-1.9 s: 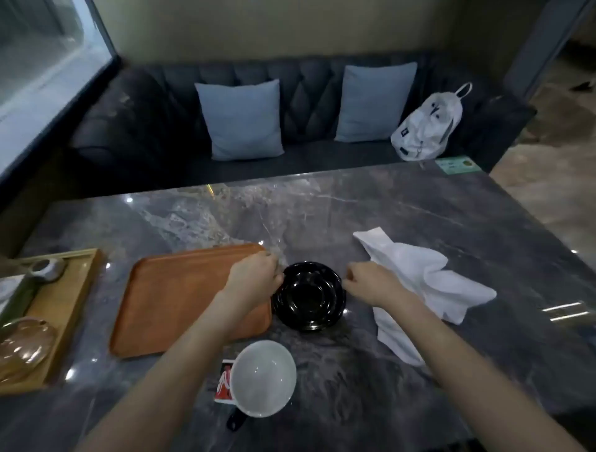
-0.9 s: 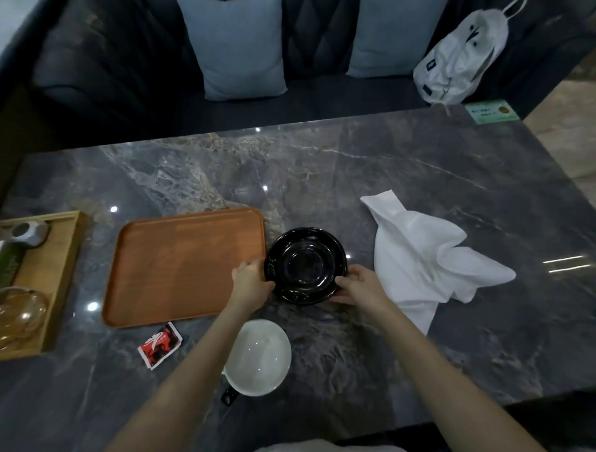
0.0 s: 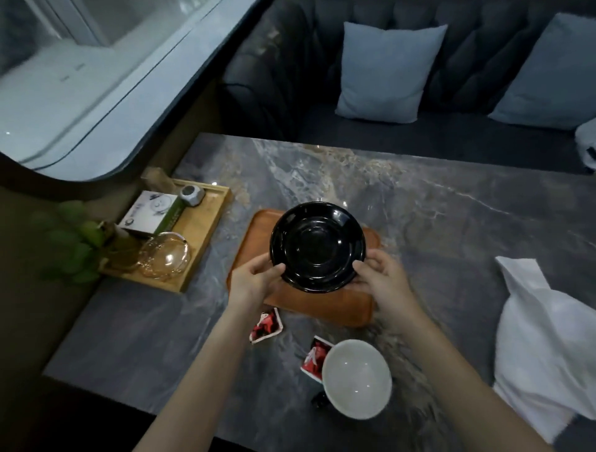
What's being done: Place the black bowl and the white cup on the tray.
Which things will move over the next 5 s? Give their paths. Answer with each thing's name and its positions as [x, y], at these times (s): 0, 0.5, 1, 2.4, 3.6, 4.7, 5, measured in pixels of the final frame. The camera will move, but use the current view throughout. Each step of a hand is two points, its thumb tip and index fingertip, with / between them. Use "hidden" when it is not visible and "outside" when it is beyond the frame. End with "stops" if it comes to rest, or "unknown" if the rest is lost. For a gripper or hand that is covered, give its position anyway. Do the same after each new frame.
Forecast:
black glossy shallow bowl: [318, 247] [272, 249] stops
cup with white inside and black outside: [356, 379] [356, 379] [356, 379] [356, 379] [296, 280] [265, 243] [265, 241]
left hand: [288, 266]/[278, 254] [243, 265]/[239, 258] [242, 261]/[239, 260] [329, 416]/[311, 369] [260, 294]/[258, 284] [233, 250]/[237, 242] [233, 248]/[236, 241]
right hand: [354, 263]/[353, 259] [301, 264]/[304, 258] [296, 259]/[300, 256] [374, 343]/[362, 315] [321, 280]/[320, 266] [282, 240]/[285, 232] [281, 236]/[286, 231]

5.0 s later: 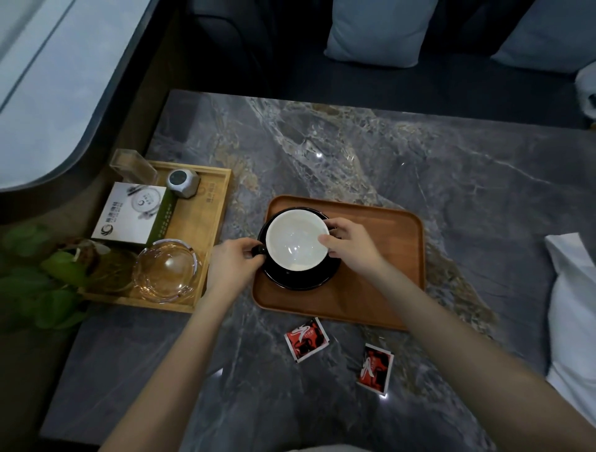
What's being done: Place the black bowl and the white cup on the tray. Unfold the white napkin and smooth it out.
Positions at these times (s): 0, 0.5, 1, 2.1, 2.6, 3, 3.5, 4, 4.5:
white cloth napkin: [573, 320] [573, 320] [573, 320] [570, 310] [557, 335] [567, 322] outside outside outside
left hand: [260, 254]/[261, 244] [270, 262]/[261, 251] [464, 290]/[451, 273] [573, 365]/[566, 361] outside outside outside outside unknown
right hand: [319, 235]/[320, 225] [335, 250]/[339, 247] [506, 290]/[496, 280] outside/[593, 354] outside outside outside outside outside

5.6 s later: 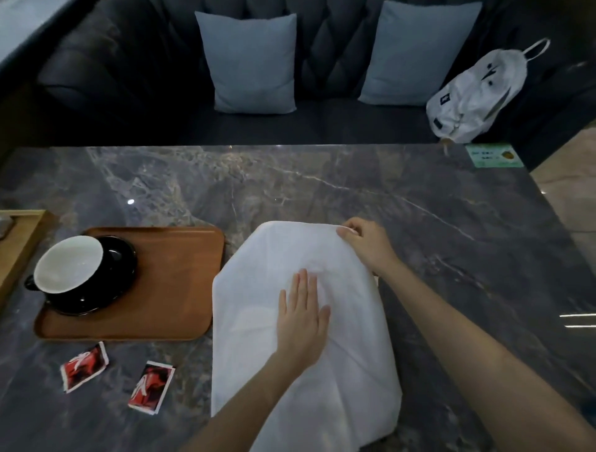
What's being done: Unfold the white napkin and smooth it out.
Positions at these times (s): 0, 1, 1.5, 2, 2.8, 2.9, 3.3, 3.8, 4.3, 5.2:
white cloth napkin: [305, 331] [314, 330] [321, 333] [322, 337] [318, 335] [321, 339] [331, 334] [339, 328] [339, 328] [341, 322]
left hand: [327, 302]/[307, 272] [315, 310]/[303, 275] [318, 318]/[303, 283] [304, 346]/[286, 310] [355, 386]/[351, 351] [356, 383]/[352, 350] [356, 380]/[353, 347] [370, 386]/[368, 343] [251, 280]/[240, 258] [262, 254]/[260, 261]
right hand: [339, 228]/[340, 235] [422, 251]/[419, 251] [367, 300]/[375, 271] [357, 333]/[371, 309] [423, 341]/[433, 344] [424, 335]/[433, 340] [448, 332]/[452, 345] [383, 333]/[387, 311] [302, 320]/[310, 300] [302, 317]/[310, 292]

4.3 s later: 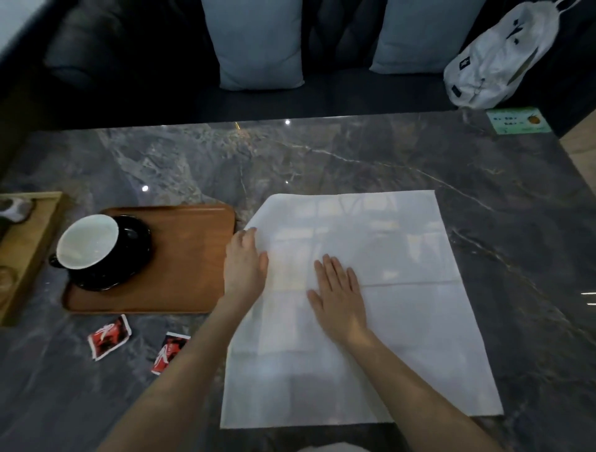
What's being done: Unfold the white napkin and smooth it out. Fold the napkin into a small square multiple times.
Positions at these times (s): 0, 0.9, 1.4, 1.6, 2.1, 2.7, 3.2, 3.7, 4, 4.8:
white cloth napkin: [354, 294] [353, 295] [349, 296] [349, 296] [349, 296] [347, 282] [345, 290] [343, 311] [345, 318] [344, 329]
left hand: [261, 254]/[250, 233] [271, 228]/[269, 235] [275, 221]/[264, 197] [319, 262]/[312, 236] [338, 263]/[332, 241] [346, 256]/[338, 235] [345, 257]/[337, 243] [320, 312]/[332, 318] [326, 334]/[341, 340] [323, 376]/[321, 390]
right hand: [313, 292]/[320, 273] [313, 290]/[321, 266] [312, 289]/[320, 264] [314, 291]/[322, 268] [346, 201]/[339, 188] [339, 201]/[336, 196] [353, 221]/[350, 218] [344, 334]/[342, 331] [353, 356]/[344, 363] [377, 375]/[385, 378]

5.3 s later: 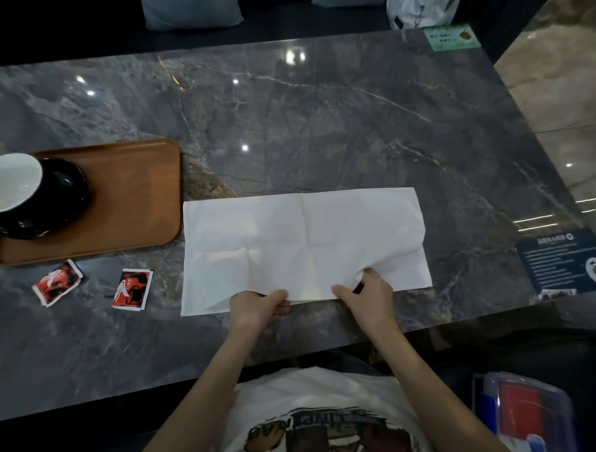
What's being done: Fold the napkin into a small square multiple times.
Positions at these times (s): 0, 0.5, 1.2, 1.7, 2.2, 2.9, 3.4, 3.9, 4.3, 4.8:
left hand: [286, 294]/[287, 306] [299, 294]/[295, 322] [330, 296]/[326, 267] [330, 297]/[331, 266] [330, 295]/[331, 266] [274, 296]/[285, 273] [188, 316]/[199, 290] [246, 269]/[244, 253] [312, 223]/[303, 198] [308, 225]/[298, 200]
right hand: [334, 284]/[347, 286] [335, 284]/[349, 283] [407, 260]/[415, 256] [438, 277]/[435, 276] [436, 275]/[443, 272] [319, 255]/[321, 227] [315, 259]/[320, 229] [313, 256]/[319, 236] [314, 220]/[313, 214] [378, 202]/[388, 181]

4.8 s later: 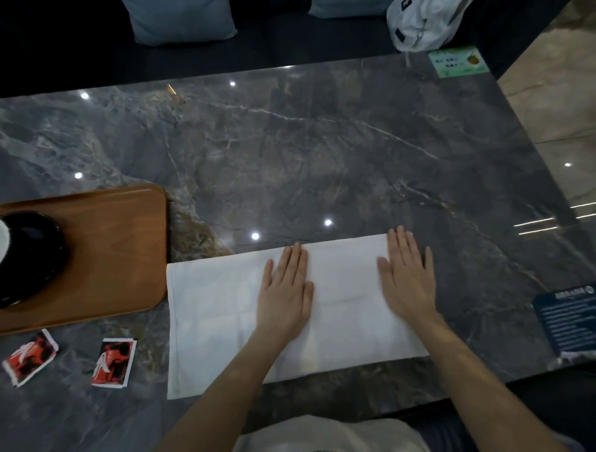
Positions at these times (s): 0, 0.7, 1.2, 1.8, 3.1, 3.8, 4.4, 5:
white cloth napkin: [293, 314] [293, 314] [293, 314] [293, 314] [293, 314] [293, 314] [293, 314] [309, 320]
left hand: [308, 280]/[297, 251] [312, 282]/[303, 246] [318, 283]/[306, 246] [231, 288]/[218, 262] [281, 353]/[280, 319] [223, 278]/[189, 260] [322, 311]/[312, 274] [324, 314]/[314, 273]
right hand: [383, 258]/[394, 230] [379, 310]/[391, 281] [306, 279]/[311, 245] [290, 286]/[302, 251] [295, 284]/[302, 249] [295, 286]/[301, 250] [396, 274]/[421, 261] [397, 272]/[409, 273]

